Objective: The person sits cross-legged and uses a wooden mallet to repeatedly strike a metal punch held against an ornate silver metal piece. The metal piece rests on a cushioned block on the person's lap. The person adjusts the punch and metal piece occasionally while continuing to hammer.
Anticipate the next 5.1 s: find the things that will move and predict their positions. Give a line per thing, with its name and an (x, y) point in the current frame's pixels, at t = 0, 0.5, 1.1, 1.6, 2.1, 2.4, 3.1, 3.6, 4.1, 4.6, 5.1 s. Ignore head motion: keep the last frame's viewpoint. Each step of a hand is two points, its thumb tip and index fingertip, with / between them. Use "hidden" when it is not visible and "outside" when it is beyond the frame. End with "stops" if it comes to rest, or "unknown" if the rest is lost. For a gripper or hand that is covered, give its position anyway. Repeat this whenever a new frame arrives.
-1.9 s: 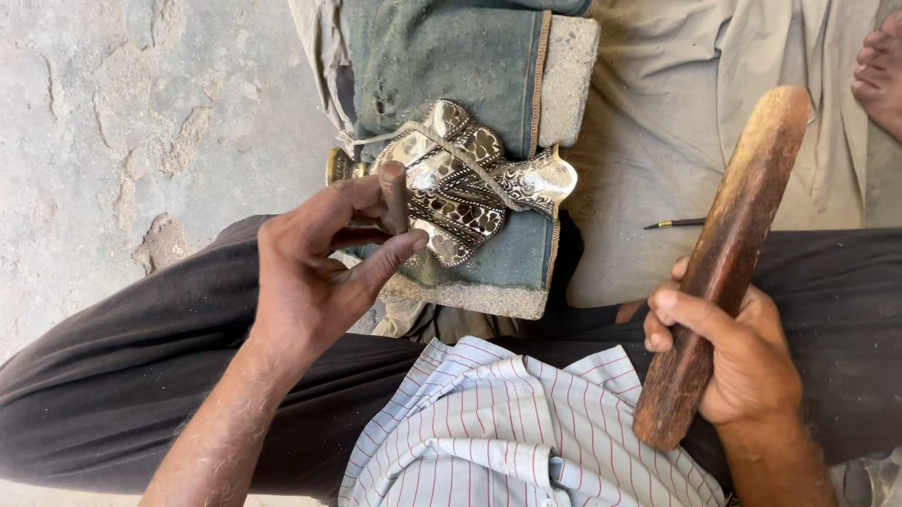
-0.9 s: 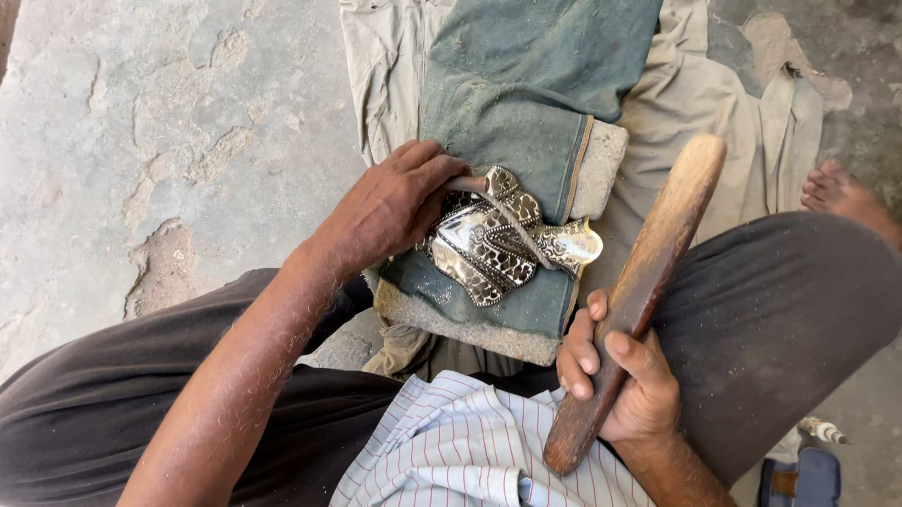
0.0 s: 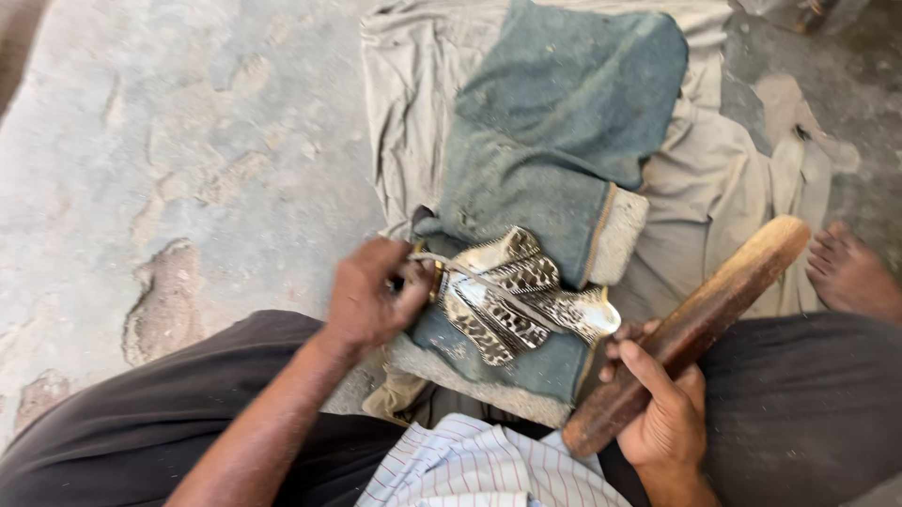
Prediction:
wooden mallet stick: (688, 335) (684, 345) (731, 385) (803, 391) (816, 403) outside outside (794, 223) outside outside (849, 246)
metal punch: (413, 270) (432, 267) (437, 247) (463, 309) (489, 290) (540, 212) (608, 229) (629, 248) (636, 239) (650, 239) (657, 240)
ornate silver metal vase: (505, 296) (541, 290) (539, 307) (564, 320) (566, 340) stops
left hand: (431, 261)/(426, 257) (465, 279)/(452, 241) (441, 273)/(454, 254) (462, 332)/(486, 298) (461, 304)/(490, 284) (552, 260)/(541, 241) (606, 286)/(612, 221) (615, 302)/(633, 231) (632, 295)/(639, 236) (638, 295)/(652, 227) (641, 299)/(665, 231)
right hand: (630, 352)/(648, 329) (655, 343)/(655, 325) (721, 397)/(697, 370) (765, 423)/(745, 403) (782, 426)/(766, 397) (828, 420)/(838, 343) (833, 301)/(861, 250) (820, 309)/(812, 266) (875, 311)/(872, 246) (899, 312)/(899, 259) outside

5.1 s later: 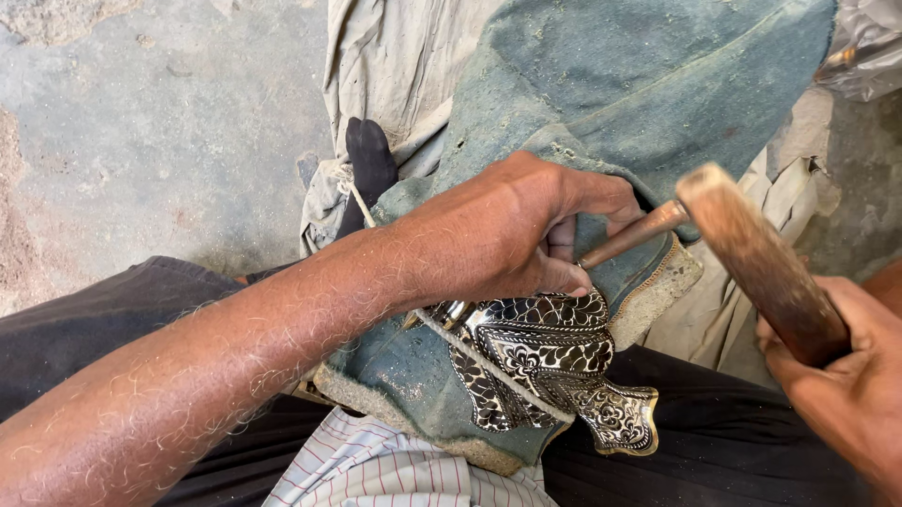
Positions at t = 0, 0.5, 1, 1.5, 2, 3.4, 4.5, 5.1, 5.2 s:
wooden mallet stick: (764, 265) (839, 239) (840, 325) (774, 281) (829, 335) (738, 189) (761, 224) (747, 202) (778, 273)
metal punch: (629, 238) (638, 245) (641, 250) (631, 260) (620, 223) (581, 207) (585, 211) stops
left hand: (594, 294)/(638, 230) (600, 302)/(658, 228) (602, 304)/(671, 224) (597, 304)/(672, 230) (591, 278)/(626, 220) (546, 262)/(568, 206) (549, 264)/(574, 209) (551, 270)/(581, 208) (550, 264)/(581, 205)
right hand: (793, 309)/(808, 280) (762, 330)/(783, 317) (765, 329)/(780, 295) (762, 330)/(784, 330) (757, 339)/(803, 287) (708, 312)/(719, 293) (688, 300)/(712, 256) (687, 293)/(707, 262) (688, 296)/(710, 264)

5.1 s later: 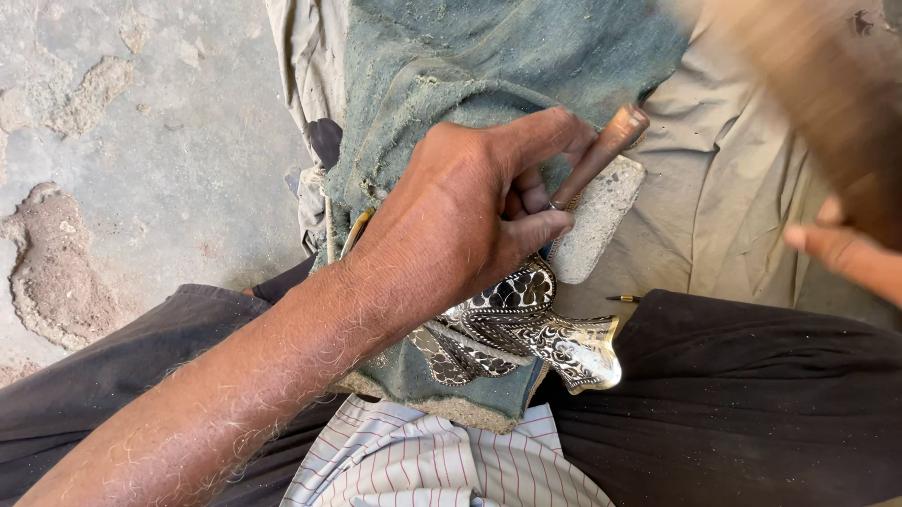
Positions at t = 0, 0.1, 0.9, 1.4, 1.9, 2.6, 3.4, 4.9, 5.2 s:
wooden mallet stick: (832, 99) (895, 173) (874, 263) (877, 274) outside (855, 67) outside hidden (830, 42)
metal punch: (595, 159) (593, 155) (585, 143) (564, 124) (592, 129) (595, 131) (595, 125) (585, 119) (581, 121)
left hand: (570, 227)/(584, 153) (567, 221)/(582, 150) (560, 208)/(561, 156) (554, 195)/(560, 113) (580, 197)/(585, 123) (579, 203)/(585, 122) (576, 198)/(584, 125) (575, 193)/(569, 128) (572, 195)/(570, 133)
right hand: (774, 223)/(795, 182) (776, 226)/(800, 184) (803, 221)/(817, 185) (889, 193)/outside (836, 194)/(861, 140) (826, 164)/(852, 104) (823, 153)/(839, 102) (819, 139)/(827, 101) (823, 124)/(829, 89)

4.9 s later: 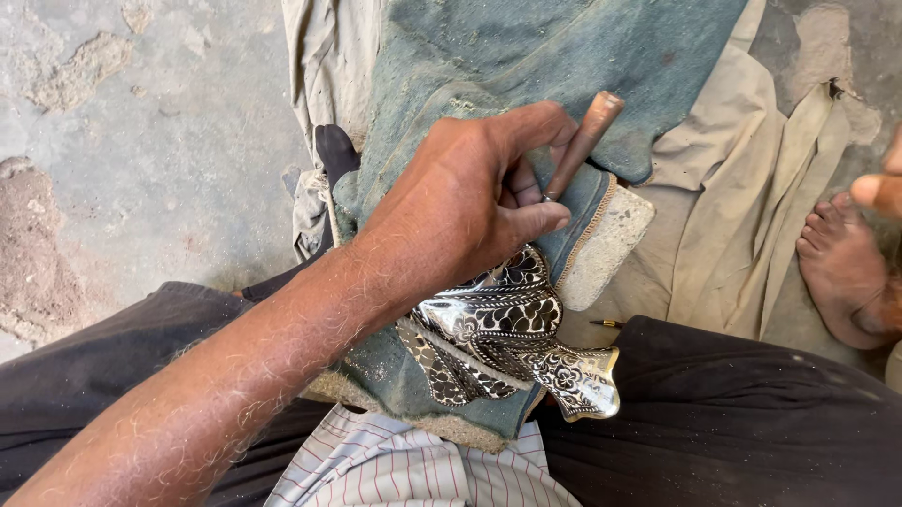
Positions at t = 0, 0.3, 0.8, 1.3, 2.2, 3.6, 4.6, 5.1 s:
wooden mallet stick: hidden (798, 99) (777, 116) (790, 115) (816, 114) (867, 129) (864, 349) (850, 394)
metal punch: (581, 148) (577, 149) (582, 151) (583, 151) (596, 168) (588, 170) (603, 172) (604, 179)
left hand: (566, 217)/(565, 155) (562, 219)/(565, 159) (564, 223)/(574, 144) (566, 222)/(578, 147) (579, 217)/(596, 161) (569, 227)/(588, 154) (578, 225)/(610, 145) (589, 233)/(626, 136)
right hand: (785, 186)/(793, 152) (788, 173)/(796, 141) (802, 177)/(807, 152) (801, 181)/(804, 157) (820, 177)/(817, 162) (830, 152)/(820, 147) (845, 159)/(830, 153) (848, 209)/(825, 158)

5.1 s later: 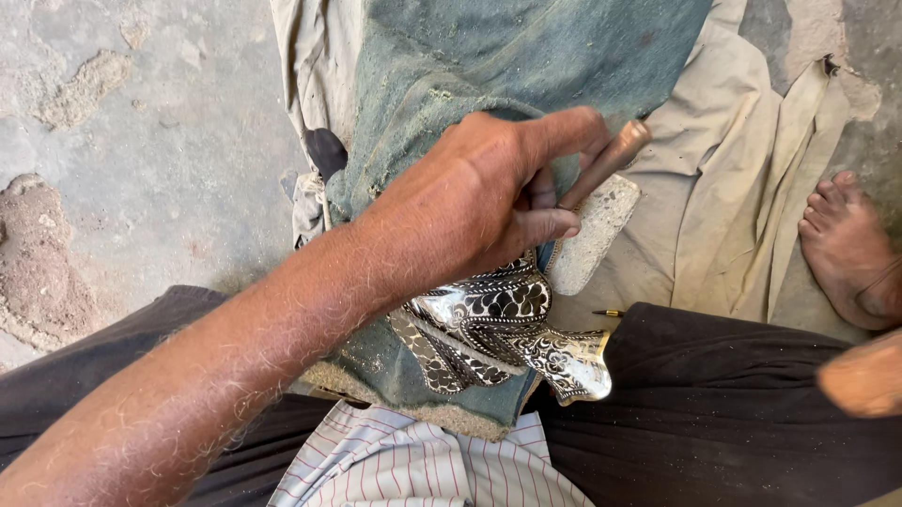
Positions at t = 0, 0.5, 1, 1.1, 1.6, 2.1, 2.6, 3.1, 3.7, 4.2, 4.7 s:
wooden mallet stick: (865, 377) (888, 191) (812, 187) (833, 149) (858, 114) (858, 111) (800, 140) (821, 141) (888, 125) (871, 330) (836, 170)
metal punch: (600, 169) (606, 167) (609, 171) (606, 170) (603, 166) (592, 167) (595, 164) (600, 164) (614, 170) (598, 171) (609, 188)
left hand: (588, 224)/(620, 125) (581, 220)/(608, 146) (575, 223)/(607, 146) (579, 221)/(613, 145) (578, 219)/(610, 133) (576, 222)/(604, 138) (580, 218)/(606, 144) (577, 218)/(602, 129) (591, 224)/(614, 153) (574, 230)/(604, 148) (586, 239)/(621, 161)
right hand: (854, 188)/(828, 138) (808, 278)/(808, 253) (786, 235)/(769, 193) (818, 206)/(776, 165) (858, 144)/(817, 111) (871, 170)/(822, 114) (892, 195)/(830, 121) outside/(827, 111) (778, 247)/(801, 186) (777, 290)/(803, 247) (802, 297)/(825, 267)

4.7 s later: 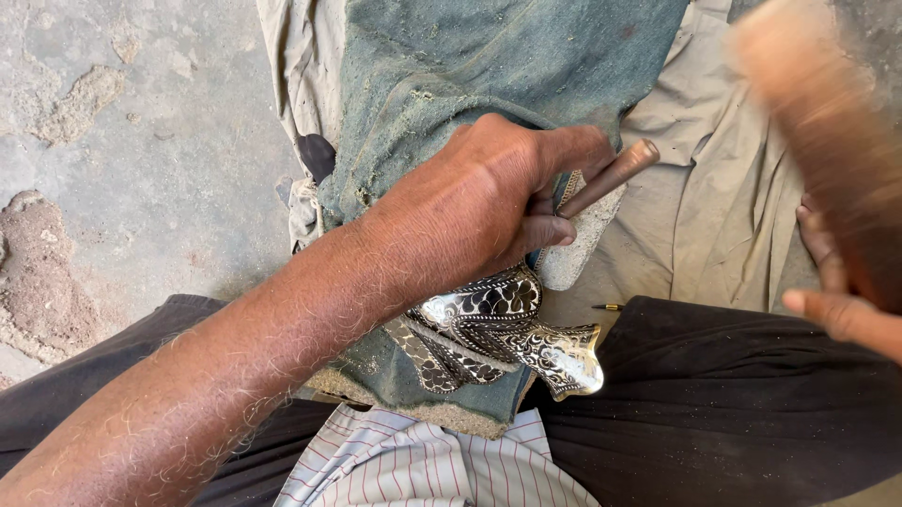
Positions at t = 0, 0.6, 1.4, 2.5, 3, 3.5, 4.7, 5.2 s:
wooden mallet stick: (839, 155) (852, 184) (870, 190) (885, 339) (897, 352) outside (888, 347) (798, 324)
metal punch: (605, 182) (611, 182) (606, 178) (602, 174) (605, 170) (609, 169) (605, 170) (235, 53)
left hand: (584, 234)/(616, 155) (576, 232)/(615, 159) (570, 234)/(620, 147) (578, 226)/(605, 147) (578, 226)/(601, 146) (583, 225)/(616, 138) (578, 226)/(601, 146) (279, 87)/(247, 47)
right hand: (808, 285)/(831, 254) (749, 263)/(798, 195) (773, 256)/(812, 226) (839, 254)/(863, 229) (808, 287)/(828, 257) (811, 283)/(821, 223) (817, 236)/(832, 193) (759, 349)/(759, 308)

